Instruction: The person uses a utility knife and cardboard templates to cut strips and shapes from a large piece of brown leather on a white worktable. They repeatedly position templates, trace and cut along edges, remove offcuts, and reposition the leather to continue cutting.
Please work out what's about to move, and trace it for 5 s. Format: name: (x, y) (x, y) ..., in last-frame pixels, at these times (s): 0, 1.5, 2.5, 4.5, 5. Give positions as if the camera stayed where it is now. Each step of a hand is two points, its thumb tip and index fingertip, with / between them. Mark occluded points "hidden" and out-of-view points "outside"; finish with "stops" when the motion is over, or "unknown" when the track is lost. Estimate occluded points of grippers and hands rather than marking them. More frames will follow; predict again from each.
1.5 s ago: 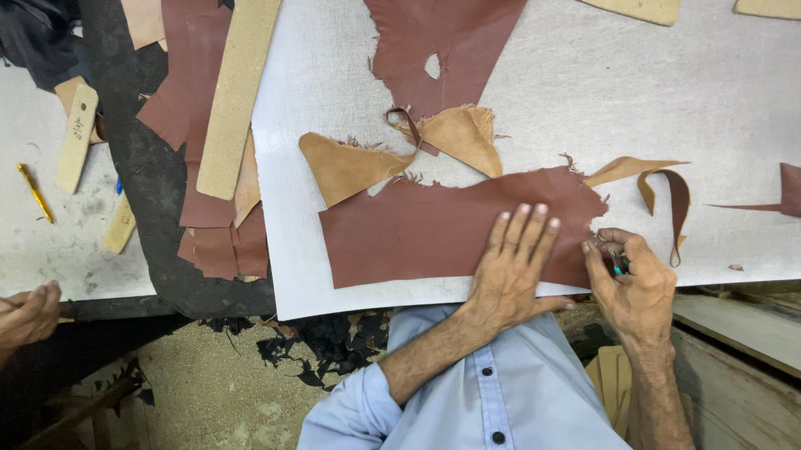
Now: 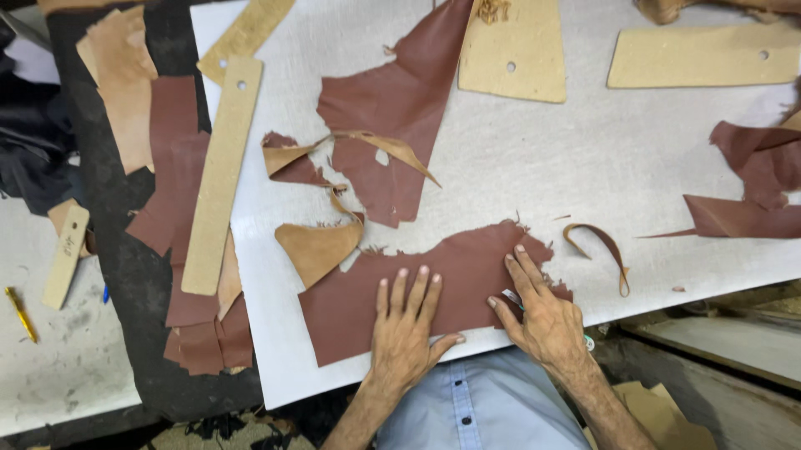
teal utility knife: (513, 299) (641, 249) hidden hidden hidden
large ragged brown leather piece: (425, 290) (446, 292) (431, 279) stops
wide cardboard template with hole: (703, 58) (703, 58) (703, 58) hidden (597, 90)
curled tan and brown leather offcut: (598, 244) (643, 206) (638, 205) (629, 229) (629, 229)
left hand: (462, 337)/(432, 276) (399, 305)/(353, 258) (416, 323)/(376, 280) (577, 338)/(536, 288) (453, 350)/(429, 324)
right hand: (492, 302)/(512, 255) (626, 235)/(647, 214) (627, 216)/(644, 200) unknown

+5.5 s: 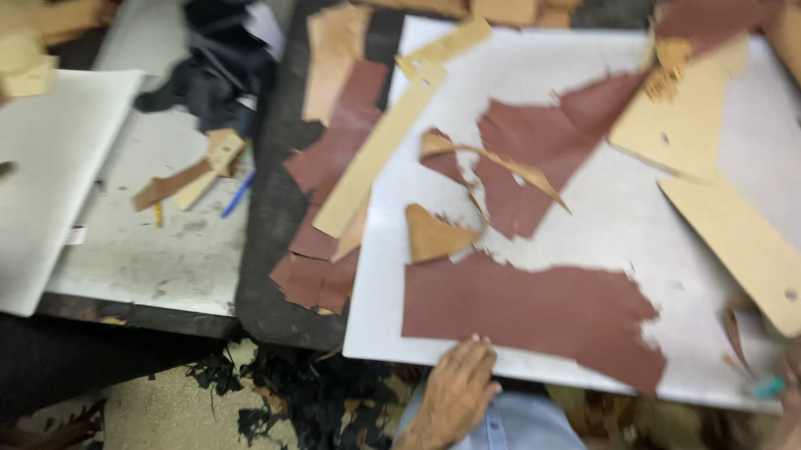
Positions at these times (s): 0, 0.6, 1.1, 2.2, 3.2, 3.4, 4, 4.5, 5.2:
teal utility knife: hidden (657, 368) (627, 402) (642, 382) outside (657, 384) (622, 338) (569, 320) (573, 339)
wide cardboard template with hole: (655, 246) (549, 324) (546, 327) (560, 325) stops
left hand: (495, 389)/(490, 355) (466, 364)/(458, 339) (445, 353)/(437, 336) (460, 343)/(457, 324) (471, 324)/(523, 314) (501, 337)/(545, 313) (527, 376)/(591, 324) (564, 413)/(562, 347) outside/(534, 376)

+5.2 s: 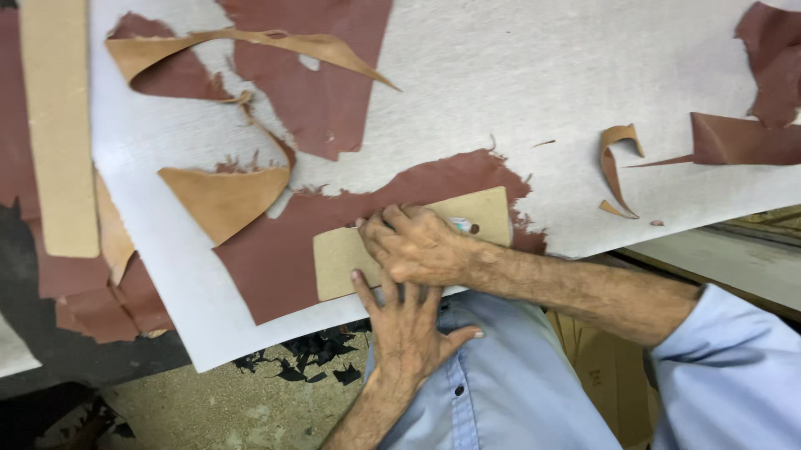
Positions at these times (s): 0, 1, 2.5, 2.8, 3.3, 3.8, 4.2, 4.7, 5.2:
teal utility knife: (458, 225) (353, 289) (458, 246) (468, 226) (650, 146) (658, 269) (616, 268) (501, 252) (523, 242)
large ragged brown leather piece: (369, 204) (369, 204) (318, 218) (321, 213) (335, 201) stops
wide cardboard template with hole: (413, 241) (413, 241) (413, 241) (418, 241) (587, 121) (648, 196) (584, 216) (426, 271) (239, 212)
wide rectangular leather panel: hidden hidden hidden hidden (418, 217) (417, 222) (431, 226) (345, 231) (235, 224)
left hand: (481, 338)/(435, 267) (411, 213)/(453, 204) (265, 254)/(220, 227) (342, 274)/(318, 245) (353, 257)/(322, 219) (367, 241)/(348, 206) (380, 252)/(364, 238) (305, 232)/(297, 202) (148, 267)/(157, 257)
right hand: (398, 244)/(379, 222) (346, 286)/(350, 269) (439, 257)/(460, 198) (448, 253)/(455, 183) (615, 143)/(625, 141) (639, 238)/(645, 235) (598, 245)/(607, 236) (475, 263)/(470, 246) (482, 224)/(497, 192)

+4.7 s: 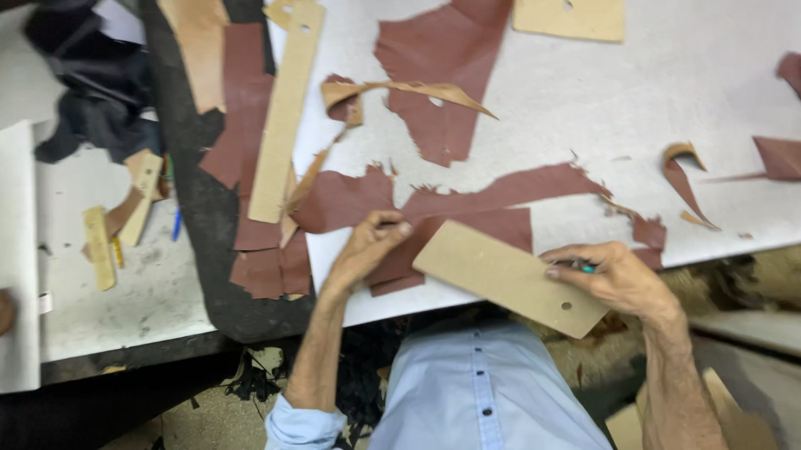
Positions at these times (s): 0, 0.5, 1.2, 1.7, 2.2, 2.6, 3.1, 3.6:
teal utility knife: (582, 265) (604, 251) (604, 209) (683, 114) (610, 205) (608, 235) (592, 206) (626, 228)
large ragged brown leather piece: (438, 200) (438, 200) (436, 210) (486, 199) (503, 151) (507, 160) (517, 166) (548, 162)
wide cardboard template with hole: (511, 278) (383, 191) (225, 48) stops
wide rectangular leather panel: (438, 244) (377, 200) (244, 116) stops
left hand: (409, 234)/(401, 219) (321, 219)/(326, 215) (365, 215)/(352, 173) (411, 233)/(397, 215) (458, 213)/(432, 187) (472, 230)/(446, 194) (493, 240)/(465, 220) (590, 269)/(559, 188)
right hand: (557, 275)/(550, 262) (563, 236)/(576, 209) (576, 200)/(608, 189) (672, 115)/(675, 122) (590, 192)/(603, 173) (605, 241)/(609, 215) (573, 199)/(589, 202) (610, 218)/(630, 221)

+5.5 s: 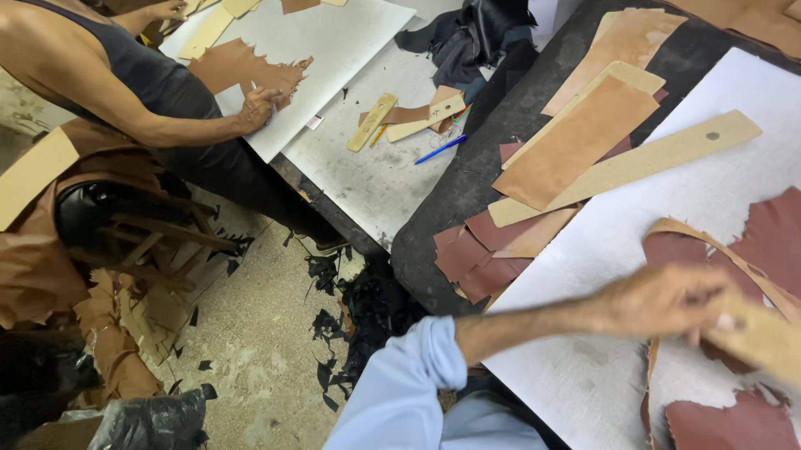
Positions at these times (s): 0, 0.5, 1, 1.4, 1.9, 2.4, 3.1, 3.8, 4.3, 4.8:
large ragged brown leather piece: (738, 423) (738, 423) outside (786, 449) outside stops
small yellow cardboard template: (757, 337) outside outside outside outside outside outside outside stops
left hand: (731, 311)/(736, 306) outside outside/(706, 419) (645, 449)/(650, 405) (662, 403)/(681, 387) (669, 393)/(680, 388) (679, 410)/(694, 397) outside outside outside

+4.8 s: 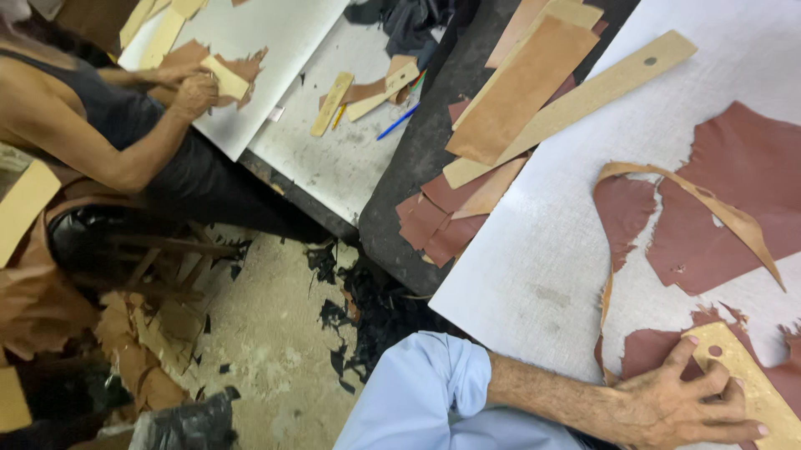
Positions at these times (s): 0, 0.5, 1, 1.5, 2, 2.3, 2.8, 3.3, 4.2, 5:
teal utility knife: hidden hidden (670, 417) outside outside outside outside outside outside (609, 402)
small yellow cardboard template: (748, 385) (748, 385) (748, 385) (748, 385) (748, 385) (748, 385) (765, 428) (683, 319) (662, 322) (662, 322)
small rectangular brown leather strip: hidden hidden hidden hidden hidden hidden hidden (715, 384) (609, 402) (427, 170)
small brown leather scrap with thin tail: hidden hidden hidden hidden hidden hidden hidden (619, 379) (647, 394) (622, 385)
left hand: (714, 441)/(768, 430) (723, 359)/(734, 354) (676, 348)/(680, 328) (671, 345)/(673, 330) (702, 382)/(778, 427) (689, 391)/(774, 426) (692, 402)/(752, 397) (626, 332)/(643, 293) (601, 421)/(595, 403) (444, 153)/(455, 139)
right hand: (747, 388)/(764, 375) (707, 428)/(710, 405) (622, 356)/(631, 347) outside (643, 354)/(647, 353) (617, 354)/(617, 358) outside (749, 442)/outside (658, 445)/(681, 427) (595, 377)/(596, 382)

